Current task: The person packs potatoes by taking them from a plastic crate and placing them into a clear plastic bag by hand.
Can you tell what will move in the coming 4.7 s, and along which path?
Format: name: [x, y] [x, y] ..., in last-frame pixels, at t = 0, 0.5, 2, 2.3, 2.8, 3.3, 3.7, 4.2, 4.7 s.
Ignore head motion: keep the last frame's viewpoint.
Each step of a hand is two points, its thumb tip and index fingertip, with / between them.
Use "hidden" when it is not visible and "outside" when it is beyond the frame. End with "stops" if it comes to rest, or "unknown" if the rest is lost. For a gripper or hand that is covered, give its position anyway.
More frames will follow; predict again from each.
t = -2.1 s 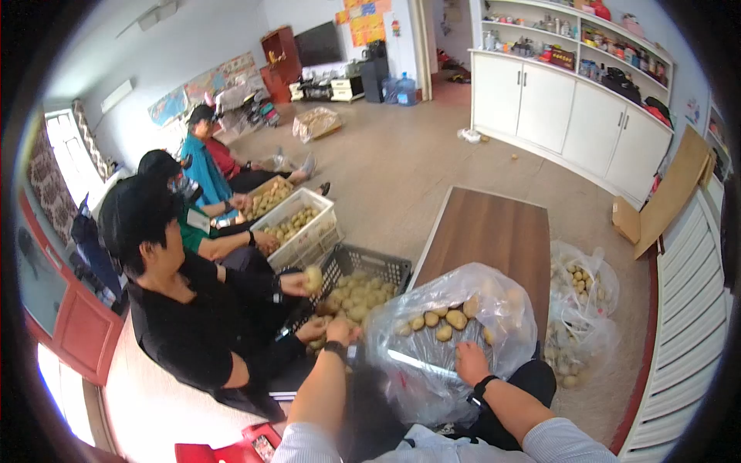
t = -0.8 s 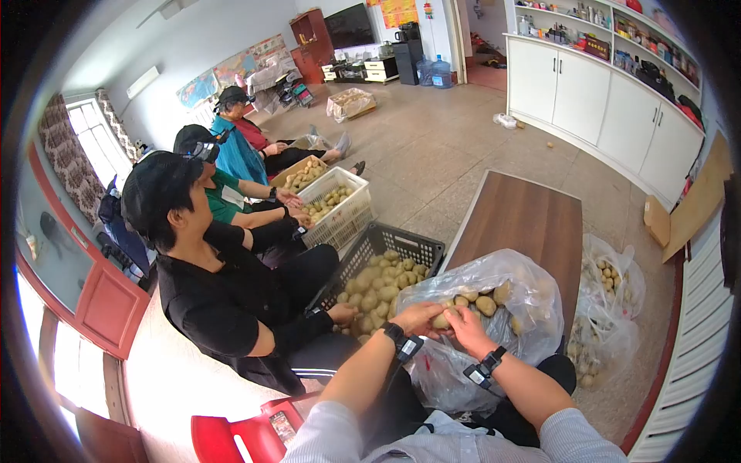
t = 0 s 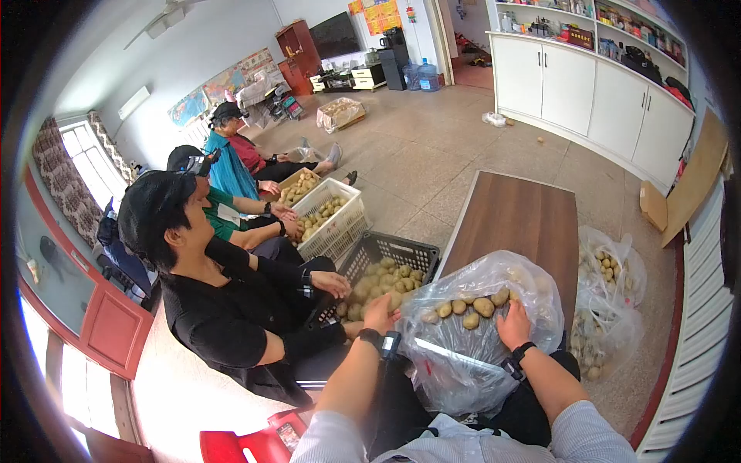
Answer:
yellow potato: [513, 296] [515, 298] hidden hidden [484, 337] [448, 324] [437, 320] [399, 302] hidden
left hand: [388, 293]/[392, 294] [381, 306]/[383, 307] [384, 303]/[385, 304] [388, 301]/[388, 301] [407, 302]/[409, 301] [434, 309]/[433, 313] [438, 312]/[440, 315] [391, 295]/[394, 294] [383, 305]/[385, 307]
right hand: [501, 318]/[513, 300] [506, 318]/[521, 300] [488, 345]/[490, 335] [490, 345]/[490, 339] [483, 345]/[486, 331] [451, 324]/[452, 320] [443, 325]/[448, 319] [494, 333]/[501, 316] [494, 340]/[495, 327]

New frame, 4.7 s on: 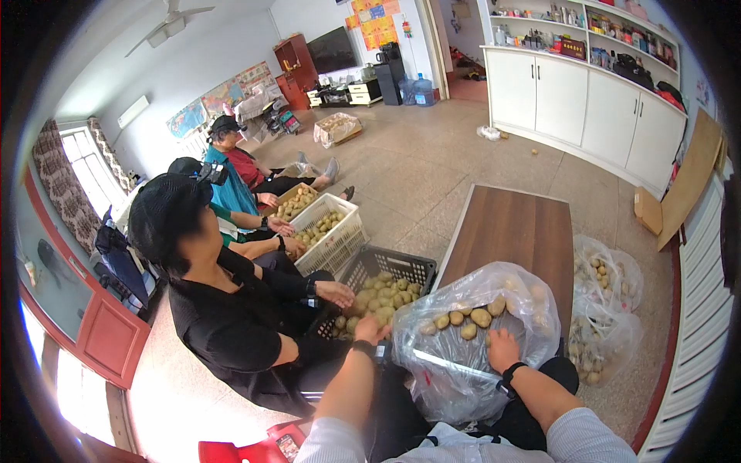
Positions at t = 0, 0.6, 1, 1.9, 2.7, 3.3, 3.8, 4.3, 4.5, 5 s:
yellow potato: [490, 336] [485, 342] [470, 334] [419, 322] hidden hidden hidden hidden hidden hidden
yellow potato: hidden hidden hidden hidden hidden hidden hidden [494, 338] [485, 350] [471, 339]
left hand: [382, 317]/[384, 319] [381, 331]/[371, 332] [387, 310]/[390, 313] [416, 307]/[421, 314] [379, 327]/[375, 324] [374, 333]/[370, 331] [394, 312]/[395, 312] [410, 313]/[411, 317] stops
right hand: [492, 348]/[492, 336] [481, 351]/[492, 338] [469, 344]/[470, 332] [466, 336]/[471, 335] [506, 313]/[514, 302] [507, 305]/[510, 308] [505, 323]/[515, 311] [494, 345]/[504, 326] [484, 354]/[485, 333] [484, 351]/[477, 337]

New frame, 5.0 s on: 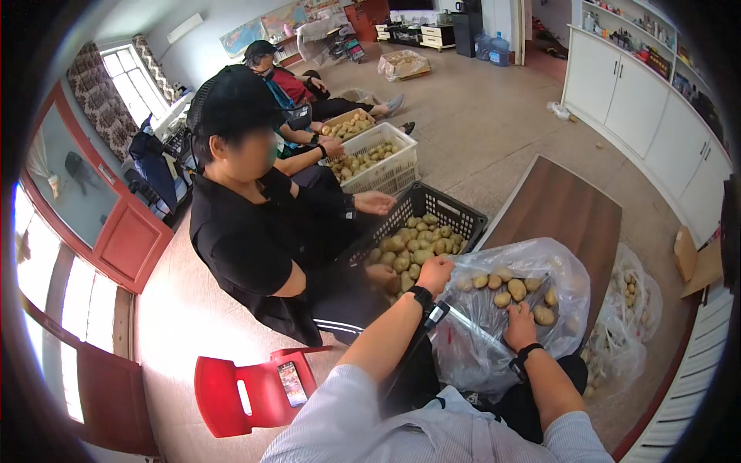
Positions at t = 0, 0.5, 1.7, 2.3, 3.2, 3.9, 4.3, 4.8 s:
yellow potato: [506, 309] [497, 293] hidden hidden hidden hidden hidden hidden
round yellow potato: [501, 299] [501, 299] [501, 299] [498, 298] [470, 287] [429, 270] hidden hidden
large oval potato: [516, 289] [516, 289] [516, 289] [516, 289] [516, 289] [516, 286] [516, 286] [508, 307]
left hand: [454, 262]/[452, 271] [469, 270]/[466, 277] [423, 275]/[420, 263] [410, 264]/[408, 268] [467, 272]/[467, 280] [429, 260]/[432, 263] [417, 268]/[415, 267] [417, 275]/[411, 276]
right hand: [512, 326]/[510, 309] [493, 300]/[496, 285] [511, 318]/[515, 298] [502, 313]/[498, 301] [471, 291]/[476, 283] [504, 304]/[509, 288] [515, 303]/[514, 285] [513, 313]/[513, 296]

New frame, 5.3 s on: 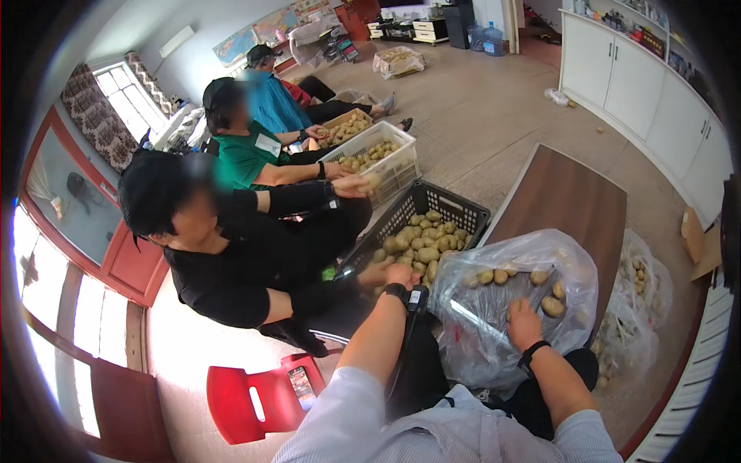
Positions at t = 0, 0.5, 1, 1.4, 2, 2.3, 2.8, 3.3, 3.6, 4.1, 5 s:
large oval potato: [515, 305] [515, 310] [482, 295] [471, 289] [441, 261] [425, 266] hidden hidden hidden hidden hidden
large oval potato: [552, 307] [552, 307] [552, 307] [552, 307] [551, 300] [551, 296] [550, 290] [526, 303] [519, 306] [507, 311] [462, 279]
left hand: [414, 275]/[406, 276] [412, 274]/[411, 274] [466, 267]/[466, 271] [481, 273]/[483, 283] [437, 251]/[442, 255] [425, 255]/[428, 261] [417, 262]/[421, 265] [411, 285]/[409, 280] [419, 264]/[419, 265] [450, 266]/[450, 268] [460, 268]/[461, 272]
right hand: [517, 320]/[516, 306] [513, 319]/[517, 304] [488, 288]/[488, 294] [483, 283]/[485, 282] [542, 301]/[550, 291] [550, 298]/[560, 286] [543, 305]/[554, 287] [521, 323]/[524, 303] [520, 326]/[518, 313] [505, 312]/[504, 307] [504, 305]/[510, 299]

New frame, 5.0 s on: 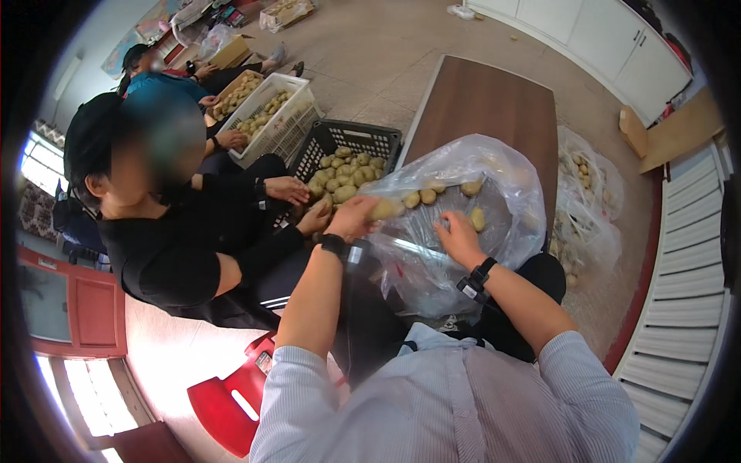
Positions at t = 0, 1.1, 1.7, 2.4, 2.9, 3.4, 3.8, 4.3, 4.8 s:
small oval potato: [477, 219] [461, 233] [409, 222] hidden hidden hidden hidden hidden hidden
left hand: [377, 198]/[380, 203] [330, 214]/[330, 213] [409, 203]/[415, 211] [385, 210]/[389, 214] [483, 250]/[476, 253] [479, 254]/[476, 258] [393, 194]/[404, 200] [377, 182]/[375, 178] [382, 174]/[382, 171]
right hand: [438, 226]/[443, 218] [457, 238]/[460, 226] [415, 213]/[409, 217] [462, 179]/[457, 182] [469, 174]/[470, 170] [459, 185]/[459, 184] [439, 215]/[434, 219] [383, 272]/[380, 274] [411, 254]/[408, 255]

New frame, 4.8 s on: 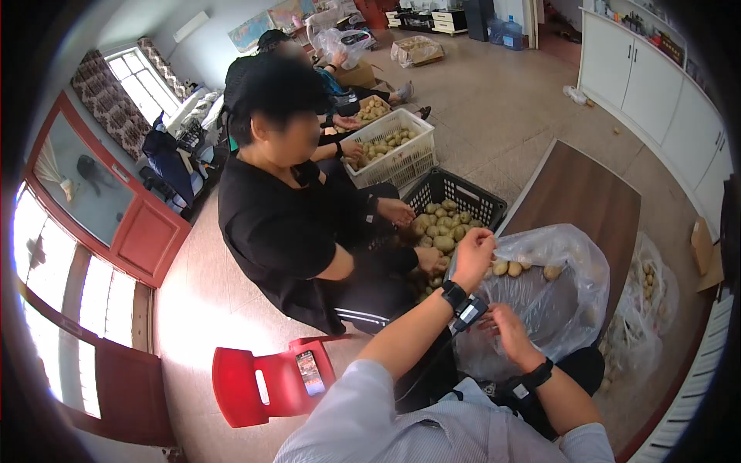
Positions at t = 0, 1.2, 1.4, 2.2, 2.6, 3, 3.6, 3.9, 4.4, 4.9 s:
yellow potato: hidden hidden hidden hidden [551, 272] [550, 275] [498, 288] [487, 269] hidden hidden
round yellow potato: hidden hidden hidden [571, 272] [562, 273] [566, 281] [572, 295] [572, 295] [571, 294] [557, 299]
left hand: [492, 238]/[492, 235] [507, 266]/[508, 272] [506, 266]/[507, 273] [506, 267]/[504, 275] [504, 270]/[501, 276] [506, 270]/[503, 275] [511, 263]/[512, 277] [493, 251]/[496, 261] [451, 246]/[451, 251] [437, 264]/[425, 261]
right hand: [494, 312]/[490, 313] [575, 262]/[576, 265] [574, 262]/[576, 265] [565, 281]/[573, 273] [556, 281]/[571, 266] [550, 290]/[561, 272] [506, 285]/[509, 269] [533, 295]/[543, 281] [561, 308]/[574, 291] [555, 309]/[562, 292]

